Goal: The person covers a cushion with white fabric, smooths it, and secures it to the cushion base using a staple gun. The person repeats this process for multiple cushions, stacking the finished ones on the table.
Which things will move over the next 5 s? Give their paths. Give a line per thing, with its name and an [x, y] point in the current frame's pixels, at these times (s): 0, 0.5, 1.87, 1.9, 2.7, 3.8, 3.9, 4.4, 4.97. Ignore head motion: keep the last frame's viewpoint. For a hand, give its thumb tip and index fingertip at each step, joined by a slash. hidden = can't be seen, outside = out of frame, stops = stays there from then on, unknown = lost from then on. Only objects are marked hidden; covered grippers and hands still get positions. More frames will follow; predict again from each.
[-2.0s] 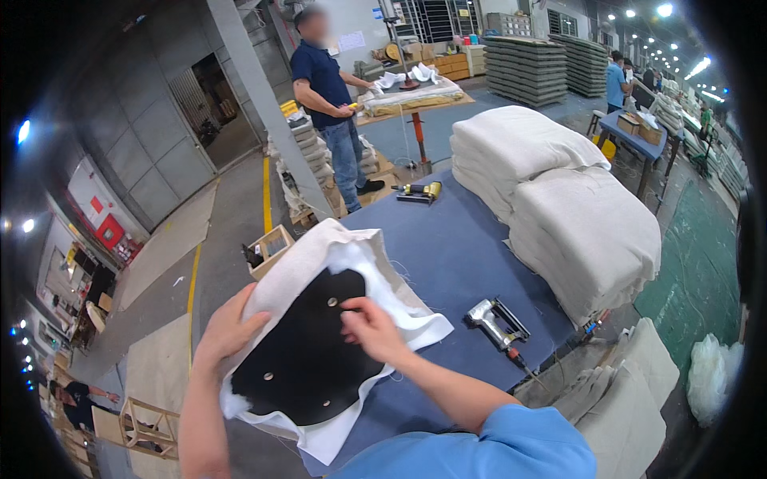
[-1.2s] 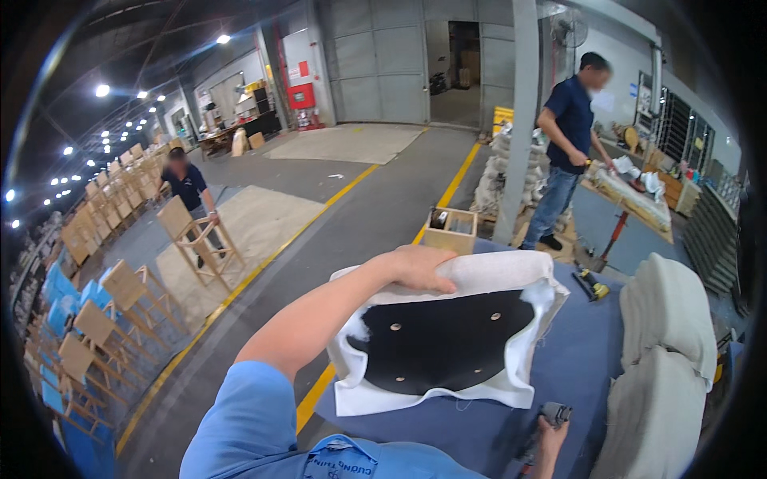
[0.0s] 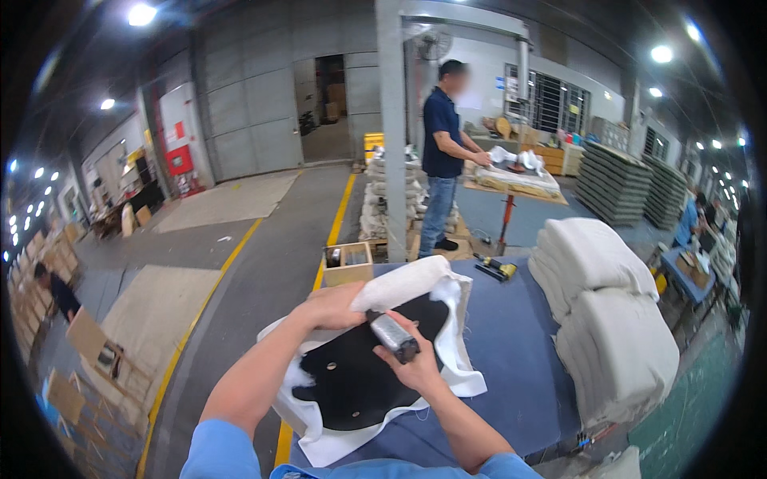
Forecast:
white fabric-covered seat cushion with black base: [366, 359] [374, 347] [469, 432] [470, 430] [349, 415] [295, 428] [295, 428] [314, 420] [316, 406]
silver pneumatic staple gun: [393, 335] [523, 397] hidden hidden [512, 419] stops
left hand: [361, 320]/[368, 290] [294, 338]/[284, 306] [393, 392]/[399, 398] [389, 392]/[397, 399] [274, 400]/[268, 408] outside [195, 446]/[199, 432] [273, 404]/[278, 408] [225, 398]/[222, 396]
right hand: [375, 351]/[388, 313] [504, 398]/[509, 375] [522, 453]/[542, 428] [526, 454]/[545, 429] [424, 396]/[427, 384] [443, 425]/[441, 416] [442, 424]/[441, 414] [384, 449]/[390, 424] [357, 464]/[365, 440]

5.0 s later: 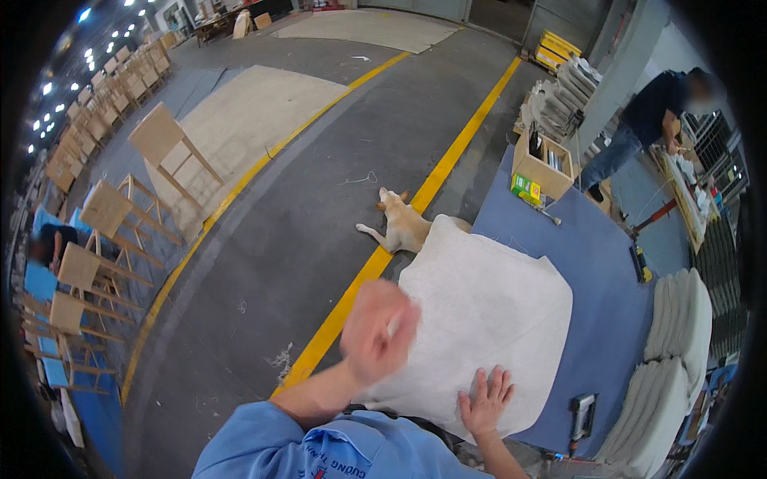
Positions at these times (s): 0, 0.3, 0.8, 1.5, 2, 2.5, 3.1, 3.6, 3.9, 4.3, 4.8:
white fabric-covered seat cushion with black base: [477, 323] [470, 323] [470, 327] [467, 324] [468, 321] [476, 322] [465, 314] [453, 299] [448, 293] [453, 305] [460, 312]
left hand: [407, 312]/[407, 310] outside outside [382, 281]/[381, 290] [407, 287]/[399, 291] [404, 282]/[407, 291] [401, 286]/[402, 296] [407, 294]/[413, 306] [395, 285]/[402, 296] [409, 293]/[399, 305] [403, 287]/[406, 292]
right hand: [461, 393]/[482, 369] [463, 393]/[482, 369] [464, 392]/[483, 369] [464, 391]/[482, 368] [461, 392]/[481, 369] [388, 389]/[395, 353] [502, 323]/[521, 290] [423, 288]/[432, 258] [422, 285]/[431, 256] [423, 283]/[431, 255] [494, 332]/[504, 295]

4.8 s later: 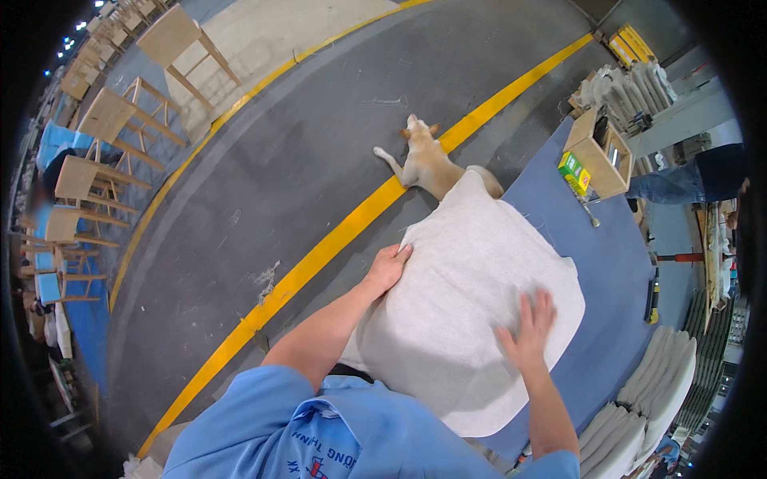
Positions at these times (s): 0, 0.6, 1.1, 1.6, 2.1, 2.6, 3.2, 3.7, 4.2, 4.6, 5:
white fabric-covered seat cushion with black base: [465, 305] [480, 304] [474, 295] [485, 304] [479, 302] [474, 298] [473, 317] [474, 313] [471, 312] [472, 303] [481, 299]
left hand: [411, 245]/[412, 249] [418, 251]/[419, 260] [412, 253]/[413, 265] [410, 256]/[415, 264] [417, 249]/[419, 257] [416, 257]/[420, 269] [404, 240]/[404, 248] [411, 241]/[414, 251] [415, 242]/[413, 253] [416, 246]/[420, 257] [419, 253]/[424, 263]
right hand: [493, 330]/[519, 295] [365, 346]/[380, 304] [466, 321]/[508, 287] [417, 252]/[433, 249] [506, 354]/[540, 329] [419, 267]/[440, 232] [473, 387]/[502, 357] [374, 347]/[394, 304] [489, 376]/[525, 349] [443, 345]/[482, 309] [402, 301]/[427, 260]

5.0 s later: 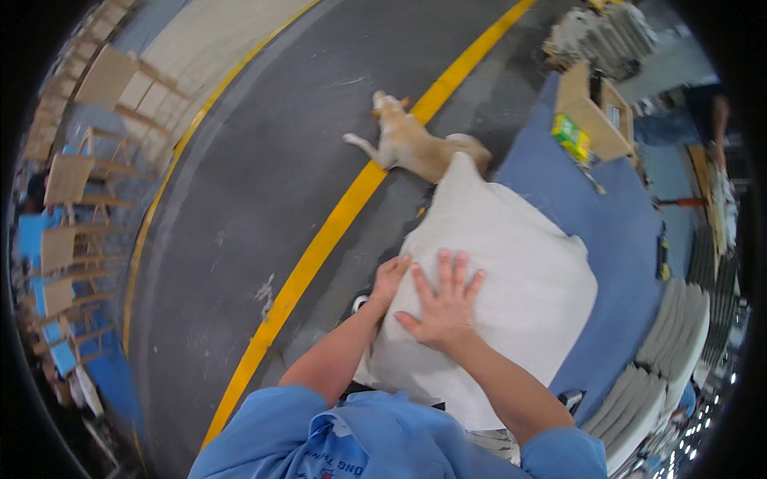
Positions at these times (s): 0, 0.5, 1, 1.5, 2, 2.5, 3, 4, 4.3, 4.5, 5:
white fabric-covered seat cushion with black base: [485, 293] [492, 311] [486, 312] [484, 311] [492, 321] [612, 347] [563, 318] [549, 302] [549, 300] [549, 299] [554, 312]
silver pneumatic staple gun: [570, 401] [570, 401] [570, 401] [570, 401] [570, 401] [570, 401] [570, 401] [536, 408] [527, 396] [525, 393] [551, 410]
left hand: [409, 253]/[417, 261] [372, 266]/[367, 252] [404, 299]/[386, 270] [401, 267]/[391, 269] [429, 285]/[408, 275] [564, 422]/[580, 418] [520, 388]/[526, 378] [529, 370]/[526, 367] [530, 370]/[528, 369] stops
right hand: [400, 316]/[419, 265] [396, 301]/[411, 258] [408, 271]/[406, 249] [561, 328]/[552, 335] [571, 329]/[553, 325] [618, 342]/[613, 314] [547, 402]/[554, 396] [520, 415]/[531, 402] [513, 406]/[534, 386] [513, 403]/[537, 384] [538, 417]/[562, 405]

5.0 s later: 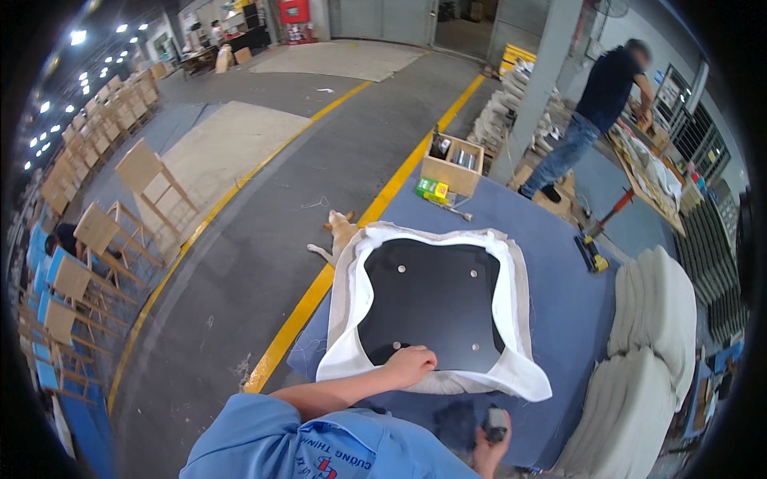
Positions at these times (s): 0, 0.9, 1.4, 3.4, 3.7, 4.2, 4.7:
white fabric-covered seat cushion with black base: [431, 308] [440, 301] [399, 292] [447, 344] [465, 352] [474, 372] [471, 333]
silver pneumatic staple gun: [495, 424] [520, 425] stops
left hand: [432, 366]/[433, 364] [366, 296]/[352, 301] [337, 225]/[330, 237] [401, 370]/[386, 373] [412, 385]/[395, 395] [366, 433]/[366, 411] [600, 266]/[595, 281]
right hand: [477, 431]/[503, 413] [510, 332]/[520, 330] [430, 366]/[438, 371] [511, 311]/[476, 342] [539, 302]/[495, 339] [522, 326]/[483, 345] [498, 329]/[488, 333]

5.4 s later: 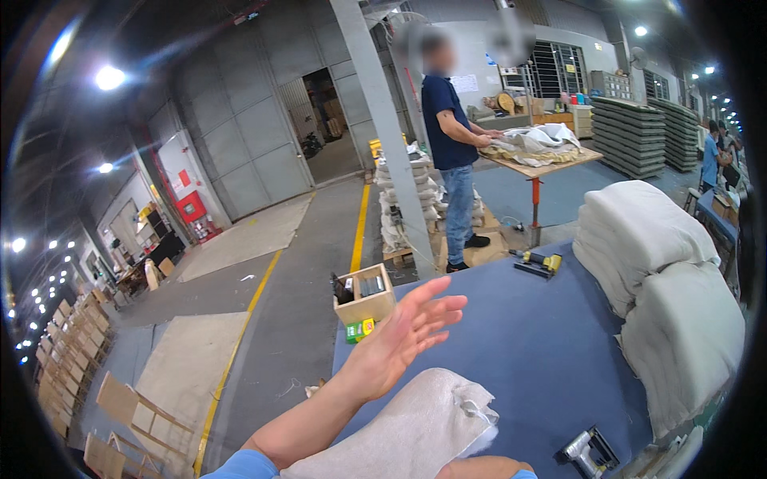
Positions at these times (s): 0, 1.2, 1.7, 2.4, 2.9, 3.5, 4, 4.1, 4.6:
white fabric-covered seat cushion with black base: [401, 437] [382, 409] [373, 411] [305, 469] outside outside outside outside outside
silver pneumatic staple gun: [590, 453] [590, 453] [590, 453] [590, 453] [590, 453] [590, 453] [590, 453] [590, 453] [524, 441]
left hand: [406, 303]/[445, 280] [349, 375]/[392, 348] [343, 434]/[354, 354] [311, 442]/[303, 386] [316, 458]/[305, 397] [338, 475]/[314, 424] outside/[309, 461] outside/[312, 454] [339, 446]/[320, 409]
right hand: [396, 478]/[402, 456] [349, 455]/[346, 430] [333, 461]/[329, 435] [346, 461]/[348, 464] [338, 447]/[334, 456] [348, 468]/[348, 467] [566, 464]/[578, 449] [567, 468]/[581, 447] [517, 454]/[517, 437]

